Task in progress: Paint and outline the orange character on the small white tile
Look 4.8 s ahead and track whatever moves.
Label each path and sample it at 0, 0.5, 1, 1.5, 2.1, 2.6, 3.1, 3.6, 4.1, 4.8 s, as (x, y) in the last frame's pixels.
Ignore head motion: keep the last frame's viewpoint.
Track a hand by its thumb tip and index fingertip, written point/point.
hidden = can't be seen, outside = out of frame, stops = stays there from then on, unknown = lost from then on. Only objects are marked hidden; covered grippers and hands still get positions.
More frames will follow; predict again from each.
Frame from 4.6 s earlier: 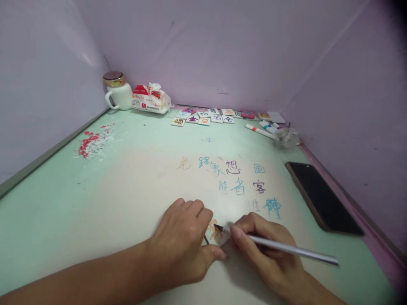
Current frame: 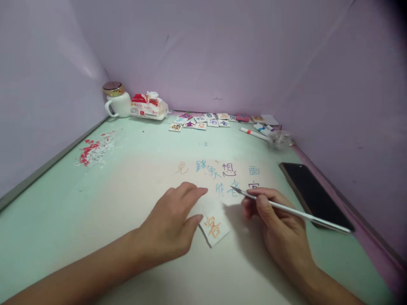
small white tile with orange character: (214, 227) (220, 235) (218, 226) (214, 222) (220, 223) (222, 228) (223, 230) (213, 226) (212, 232) (214, 230)
silver craft knife: (289, 210) (281, 221) (276, 219) (259, 223) (261, 222) (263, 224) (264, 224) (280, 220) (305, 277) (288, 238)
left hand: (201, 221)/(210, 199) (208, 243)/(226, 222) (207, 243)/(222, 219) (210, 231)/(216, 214) (212, 232)/(224, 214) (215, 241)/(228, 222) (215, 243)/(227, 224) (206, 238)/(211, 217) (206, 239)/(202, 230) (197, 227)/(221, 217)
right hand: (258, 196)/(249, 195) (253, 196)/(246, 190) (248, 203)/(240, 197) (238, 208)/(229, 203) (237, 232)/(226, 207) (238, 236)/(229, 211) (241, 235)/(229, 210) (255, 205)/(237, 202) (251, 249)/(248, 258) (243, 223)/(244, 224)

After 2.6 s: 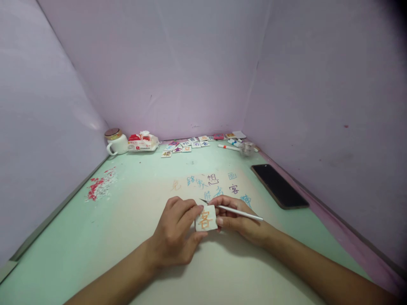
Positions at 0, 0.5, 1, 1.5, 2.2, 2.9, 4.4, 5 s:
small white tile with orange character: (205, 219) (206, 220) (206, 226) (204, 230) (205, 226) (209, 229) stops
silver craft knife: (233, 210) (233, 210) (243, 205) (259, 236) (247, 214) (239, 208) (257, 211) (247, 215)
left hand: (202, 228)/(206, 211) (203, 231)/(206, 212) (202, 238)/(203, 219) (200, 235)/(197, 231) (192, 228)/(208, 215) (204, 240)/(211, 223) stops
right hand: (217, 221)/(211, 208) (218, 220)/(211, 207) (225, 198)/(218, 201) (228, 231)/(230, 239) (222, 214)/(223, 215) (222, 215)/(222, 226) (239, 212)/(231, 215) (227, 222)/(224, 228)

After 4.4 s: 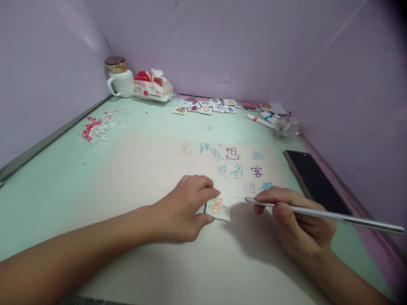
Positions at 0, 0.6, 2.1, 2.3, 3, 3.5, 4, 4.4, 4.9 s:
small white tile with orange character: (218, 207) (218, 207) (215, 210) (214, 212) (214, 214) (214, 215) (215, 207) (220, 198) (228, 204)
silver craft knife: (315, 213) (285, 210) (276, 211) (276, 211) (285, 231) (281, 221) (296, 198) (282, 203) (295, 207)
left hand: (210, 216)/(222, 200) (209, 217)/(221, 200) (222, 229)/(218, 198) (210, 224)/(216, 203) (211, 223)/(213, 205) (211, 224)/(212, 206) (204, 207)/(220, 186) (211, 212)/(232, 185) (210, 213)/(232, 181)
right hand: (277, 203)/(260, 203) (248, 207)/(242, 213) (235, 206)/(242, 223) (237, 207)/(243, 224) (237, 215)/(249, 235) (240, 208)/(248, 234) (261, 184)/(249, 192) (242, 195)/(240, 181) (246, 210)/(247, 194)

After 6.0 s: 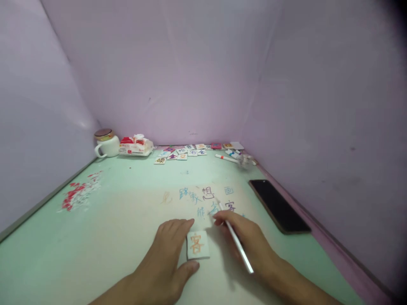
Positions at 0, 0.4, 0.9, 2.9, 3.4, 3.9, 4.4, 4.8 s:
silver craft knife: (235, 239) (211, 248) stops
white marker with orange tip: (228, 158) (228, 158) (226, 156) (252, 151) (131, 151) (51, 189) (207, 194) (254, 220)
white marker cap: (218, 156) (218, 156) (216, 155) (161, 259) (176, 267) (165, 258) (155, 250) hidden
crumpled clear plastic bag: (246, 161) (246, 161) (246, 161) (247, 162) (128, 168) (44, 208) (50, 204) (50, 204)
left hand: (188, 257)/(193, 223) (187, 252)/(193, 224) (184, 240)/(185, 213) (151, 258)/(150, 275) (173, 273)/(167, 277) (169, 250)/(171, 257) (157, 247)/(165, 255) (166, 245)/(168, 254)
right hand: (223, 232)/(213, 223) (222, 223)/(206, 212) (216, 161)/(217, 156) (241, 153)/(244, 151) (116, 165)/(130, 161) (40, 198)/(53, 191) (200, 185)/(194, 175) (237, 219)/(227, 205)

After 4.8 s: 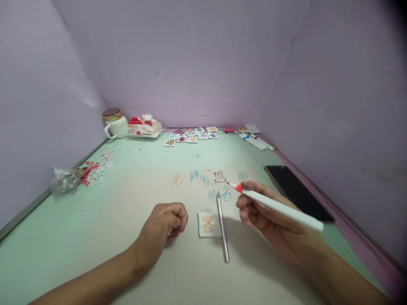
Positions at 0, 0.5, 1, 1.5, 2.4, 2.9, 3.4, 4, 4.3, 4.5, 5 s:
small white tile with orange character: (209, 225) (211, 225) (207, 225) (208, 230) (210, 238) (214, 238) stops
silver craft knife: (223, 227) (223, 227) (224, 213) (244, 198) stops
white marker with orange tip: (276, 206) (252, 200) (243, 251) (255, 214) (256, 222) (249, 227) (243, 229) stops
left hand: (178, 224)/(180, 232) (208, 236)/(203, 220) (206, 236)/(200, 223) (200, 246)/(198, 225) (200, 249)/(200, 229) (208, 254)/(198, 234) stops
right hand: (257, 204)/(246, 189) (240, 193)/(230, 196) (231, 249)/(221, 241) (236, 208)/(225, 205) (231, 213)/(225, 215) (224, 224)/(222, 228) (219, 226)/(217, 229) stops

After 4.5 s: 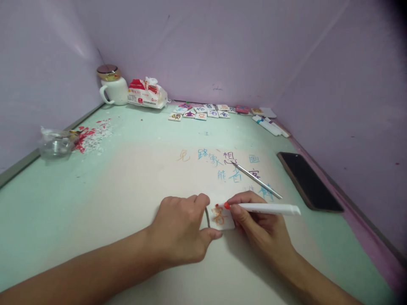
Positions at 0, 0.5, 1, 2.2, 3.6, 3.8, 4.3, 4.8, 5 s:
right hand: (232, 204)/(229, 208) (231, 204)/(229, 210) (230, 206)/(227, 212) (232, 204)/(231, 210) (237, 198)/(236, 209) (238, 199)/(237, 210) (237, 199)/(238, 212) (231, 206)/(228, 213) (228, 208)/(225, 212)

